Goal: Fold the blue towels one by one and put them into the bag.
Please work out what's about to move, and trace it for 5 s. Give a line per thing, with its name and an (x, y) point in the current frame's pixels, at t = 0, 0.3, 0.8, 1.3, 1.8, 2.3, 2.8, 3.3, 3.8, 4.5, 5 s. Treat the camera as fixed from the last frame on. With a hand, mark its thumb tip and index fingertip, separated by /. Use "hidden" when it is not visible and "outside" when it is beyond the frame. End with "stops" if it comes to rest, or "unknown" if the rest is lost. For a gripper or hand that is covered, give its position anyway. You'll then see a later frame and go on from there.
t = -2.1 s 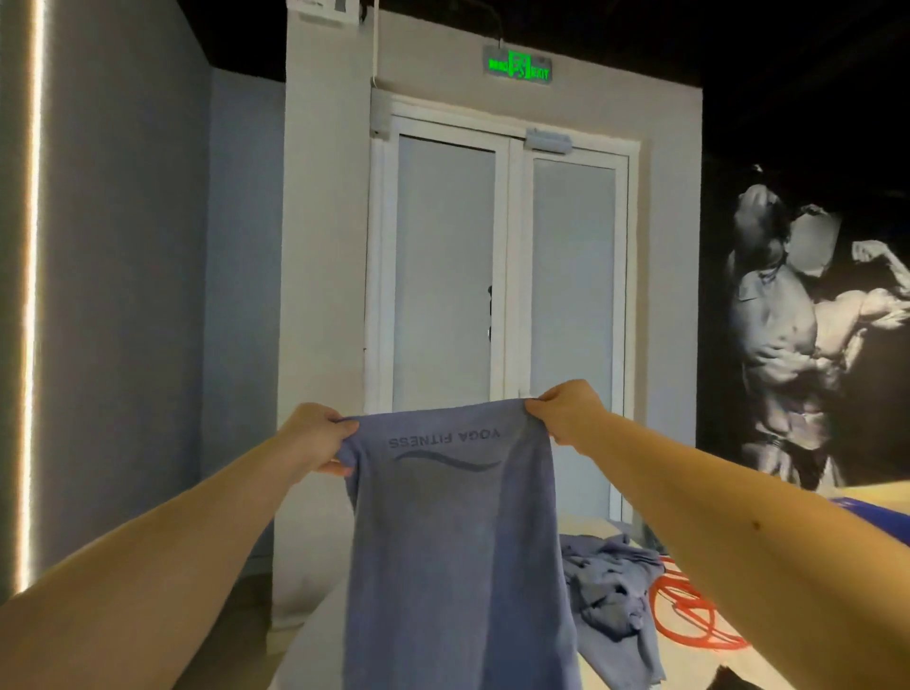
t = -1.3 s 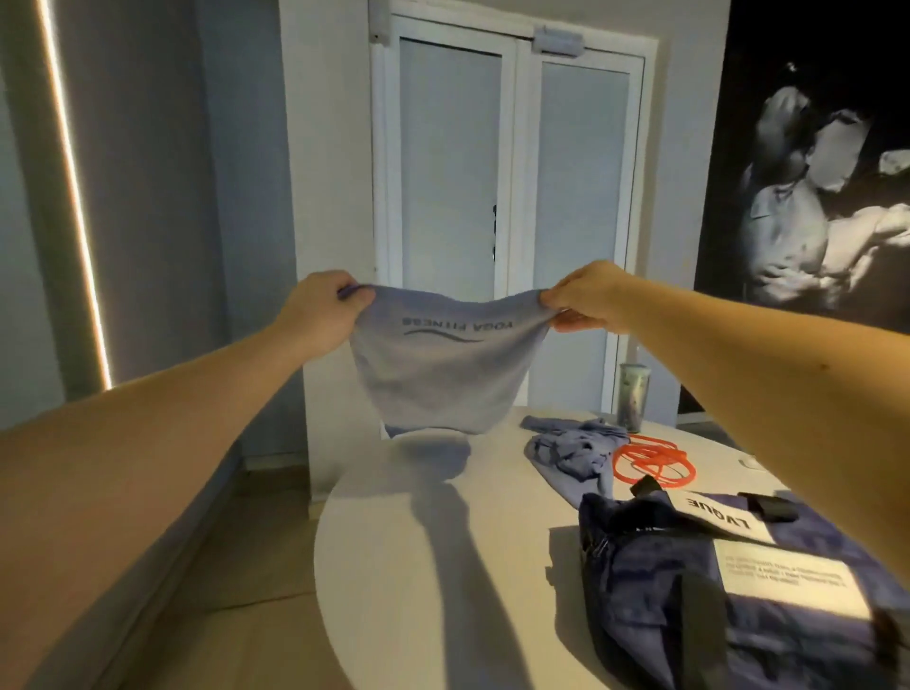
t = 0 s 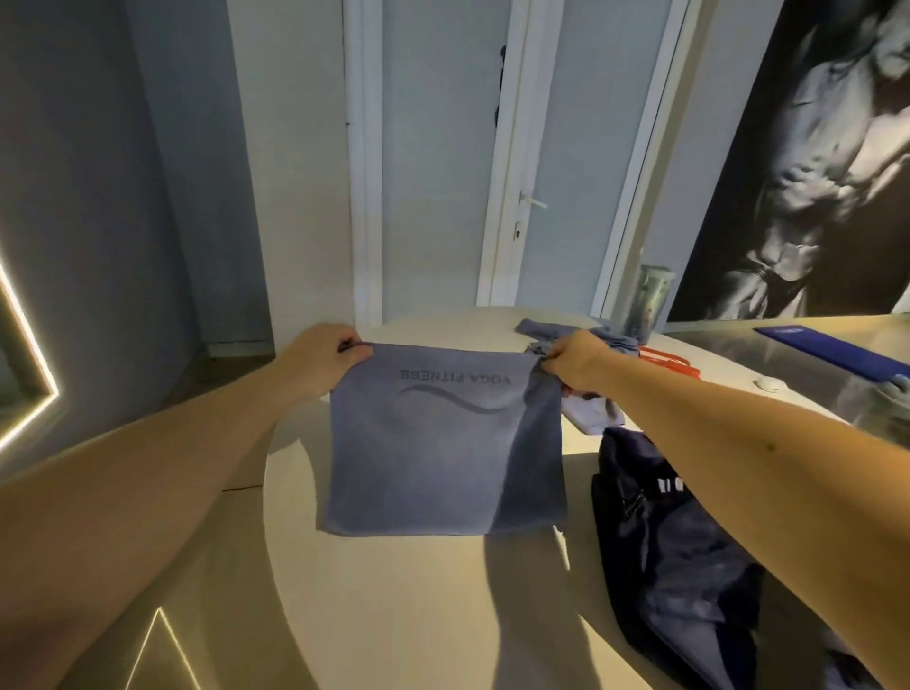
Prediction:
blue towel with YOGA FITNESS print: (444, 448) (437, 415) (437, 429) (433, 400) (429, 347) (427, 381) (429, 394) (426, 401) (436, 421) (438, 405) (439, 408)
left hand: (370, 345)/(362, 360) (378, 312)/(372, 328) (389, 356)/(385, 357) (379, 322)/(376, 318) (357, 223)/(352, 215) (330, 210)/(320, 208) (321, 235)/(303, 245) (315, 249)/(283, 253) (317, 278)/(291, 272) (312, 248)/(275, 235) (316, 252)/(312, 260)
right hand: (553, 372)/(552, 374) (513, 337)/(517, 338) (486, 359)/(489, 362) (503, 326)/(506, 326) (541, 239)/(539, 237) (580, 245)/(586, 244) (577, 261)/(574, 259) (578, 263)/(572, 256) (589, 269)/(580, 264) (601, 268)/(587, 246) (588, 279)/(576, 264)

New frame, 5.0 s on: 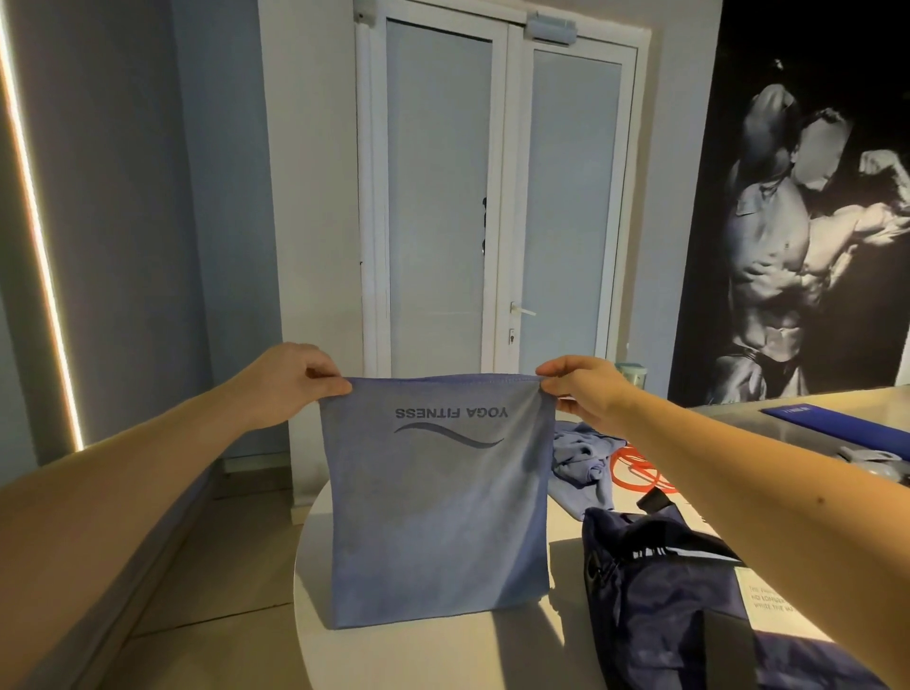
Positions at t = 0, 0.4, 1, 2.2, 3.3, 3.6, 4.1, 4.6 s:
blue towel with YOGA FITNESS print: (439, 498) (437, 507) (428, 414) (437, 638) (437, 638) (443, 638) (456, 642) (459, 637)
left hand: (348, 385)/(345, 391) (347, 389)/(340, 403) (355, 329)/(347, 332) (378, 570)/(380, 575) outside outside outside outside
right hand: (547, 389)/(537, 379) (538, 391)/(525, 394) (541, 339)/(525, 343) (504, 584)/(496, 580) (538, 671)/(532, 647) outside outside outside

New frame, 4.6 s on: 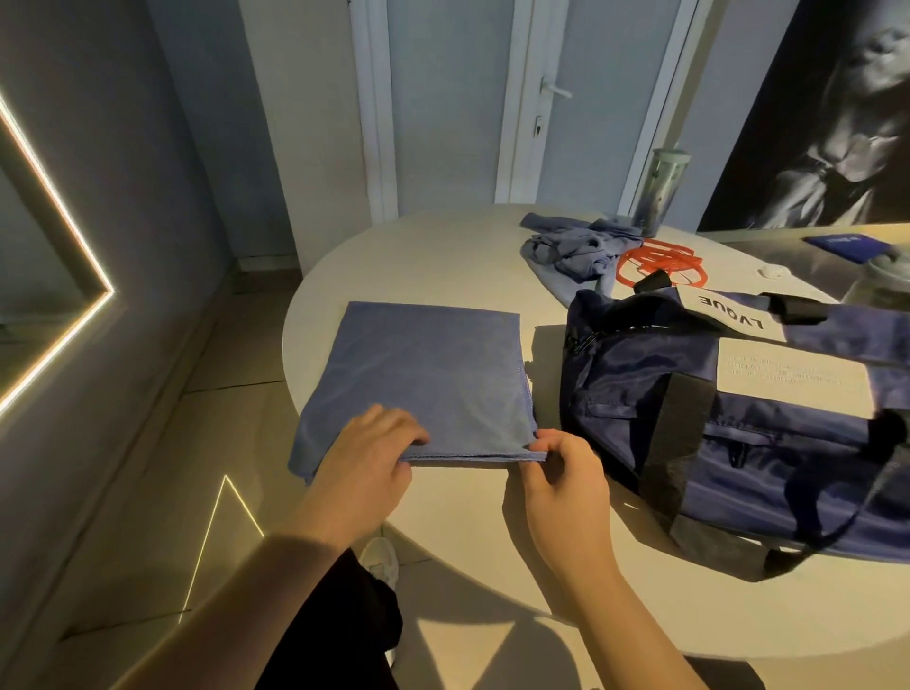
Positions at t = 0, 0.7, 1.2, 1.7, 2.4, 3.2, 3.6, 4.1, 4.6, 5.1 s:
blue towel with YOGA FITNESS print: (422, 381) (396, 399) (396, 361) (410, 359) (400, 355) (406, 359) (400, 361) (403, 375) (402, 427) (403, 410)
left hand: (399, 458)/(424, 444) (265, 459)/(257, 449) (293, 300)/(294, 306) (328, 302)/(322, 314) (310, 361)/(297, 398) (388, 373)/(363, 338) (443, 382)/(428, 346) (463, 450)/(458, 423) (388, 529)/(404, 495) (391, 454)/(392, 448)
right hand: (527, 451)/(525, 448) (528, 463)/(523, 468) (504, 311)/(504, 311) (493, 315)/(507, 316) (495, 377)/(521, 362) (429, 363)/(449, 359) (471, 348)/(469, 343) (490, 358)/(501, 364) (481, 463)/(492, 438) (511, 481)/(479, 410)

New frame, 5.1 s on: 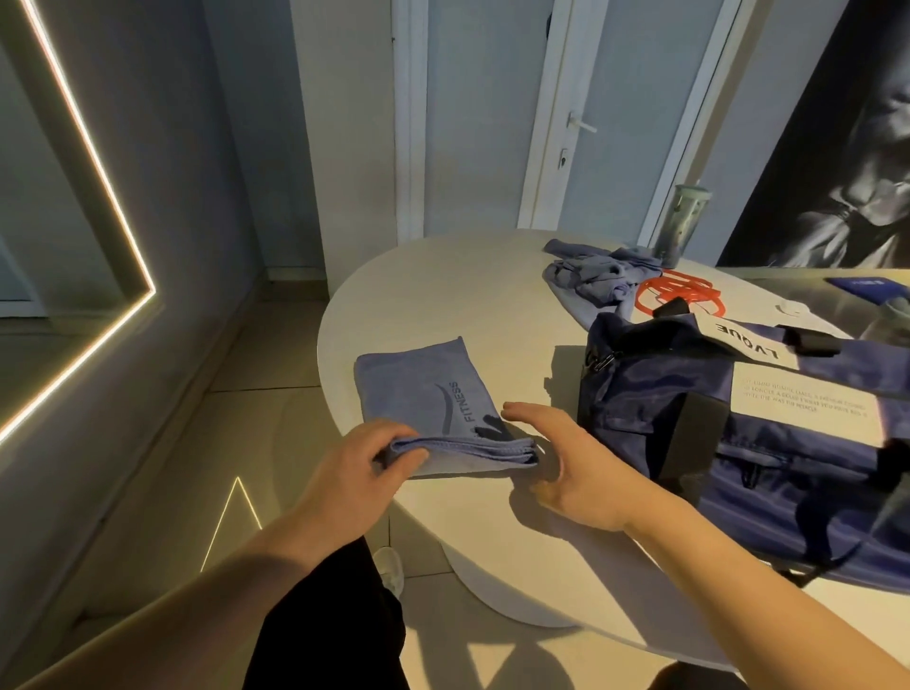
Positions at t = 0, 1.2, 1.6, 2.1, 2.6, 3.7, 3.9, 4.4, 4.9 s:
blue towel with YOGA FITNESS print: (434, 410) (414, 374) (400, 369) (424, 405) (417, 414) (843, 296) (865, 289) (798, 288) (795, 319)
navy duffel bag: (768, 434) (768, 434) (768, 434) (768, 434) (768, 434) (768, 434) (734, 471) (742, 476) (721, 476)
left hand: (420, 450)/(421, 445) (410, 355)/(410, 349) (406, 366)/(404, 350) (399, 388)/(388, 387) (412, 405)/(386, 396) (757, 267)/(780, 270) (760, 341)/(744, 340) (797, 391)/(783, 381) (719, 316)/(727, 294)
right hand: (530, 485)/(502, 416) (451, 332)/(465, 338) (414, 372)/(425, 354) (470, 383)/(496, 385) (446, 400)/(478, 377) (773, 292)/(797, 309) (825, 291)/(841, 299) (778, 313)/(786, 333) (770, 349)/(775, 361)

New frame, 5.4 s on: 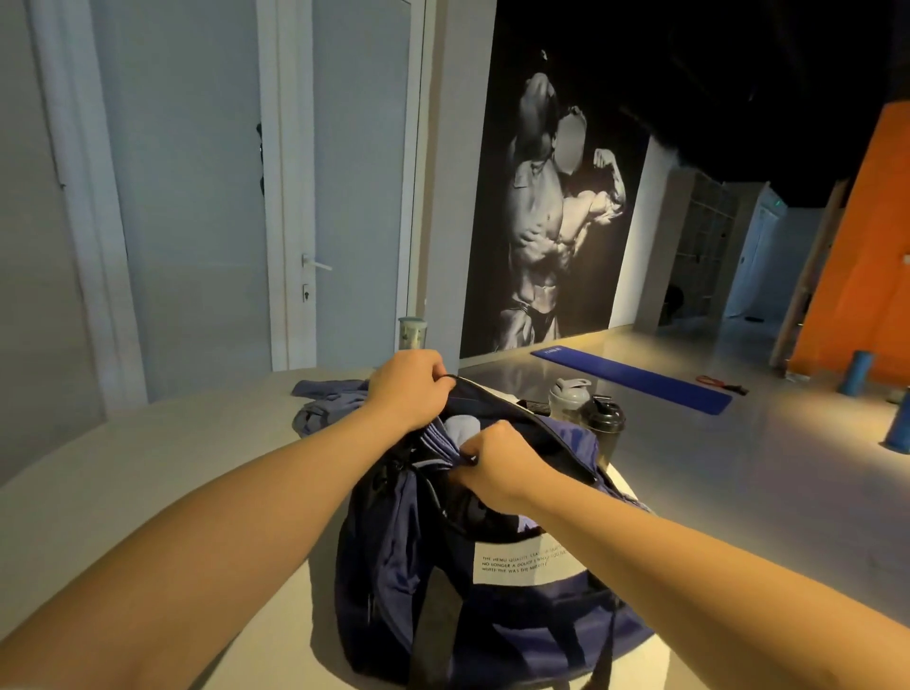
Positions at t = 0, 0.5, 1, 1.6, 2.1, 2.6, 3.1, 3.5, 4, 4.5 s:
blue towel with YOGA FITNESS print: (452, 448) (473, 489) (446, 488) stops
blue towel: (334, 404) (334, 404) (334, 404) (334, 404) (334, 404) (352, 410) (349, 374) (326, 346) (288, 422) (229, 361)
navy duffel bag: (491, 555) (502, 574) (503, 563) (500, 562) (518, 551) stops
left hand: (449, 373)/(443, 378) (477, 487)/(482, 468) (437, 528)/(402, 520) (432, 516)/(426, 493) (340, 452)/(345, 449) (333, 415)/(327, 413) (327, 343)/(328, 345) (314, 327)/(298, 312) (269, 356)/(261, 364) (232, 246)/(219, 256)
right hand: (454, 468)/(461, 475) (492, 497)/(487, 490) (482, 485)/(487, 490) (456, 489)/(469, 494) (419, 404)/(418, 409) (358, 395)/(367, 398) (360, 336)/(359, 344) (345, 288)/(338, 290) (315, 374)/(320, 367) (234, 268)/(237, 275)

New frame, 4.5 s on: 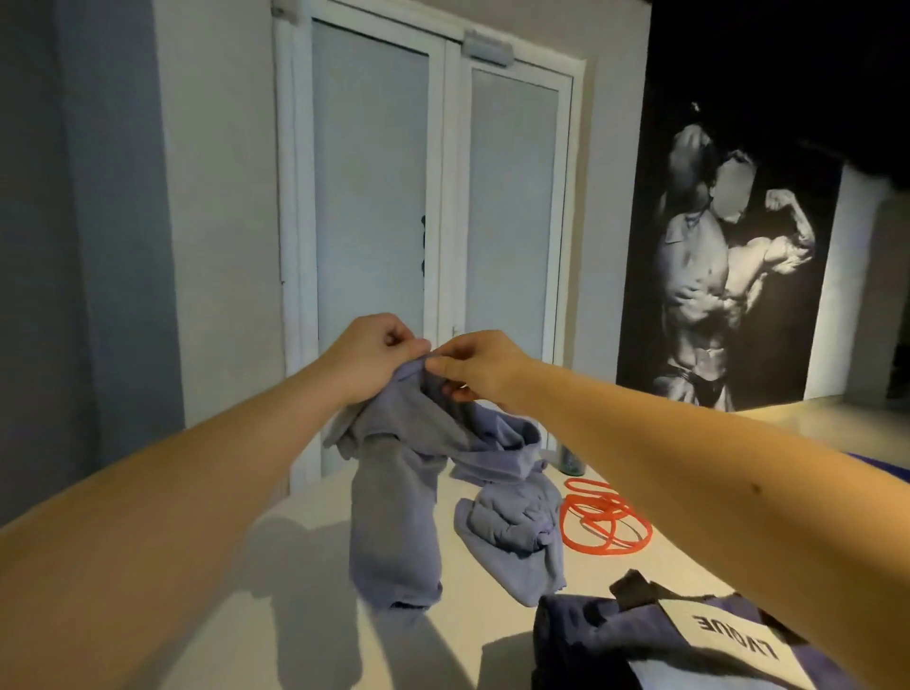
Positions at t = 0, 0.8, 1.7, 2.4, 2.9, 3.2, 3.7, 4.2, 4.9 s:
blue towel: (412, 455) outside outside outside hidden hidden hidden outside outside
left hand: (429, 338)/(416, 349) (295, 631)/(304, 565) (314, 689)/outside outside outside unknown
right hand: (431, 362)/(431, 367) (432, 510)/(441, 528) outside/(344, 650) (443, 498)/(449, 540) (556, 268)/(547, 335) outside outside/(541, 11) (427, 369)/(435, 390) (403, 515)/(417, 491)

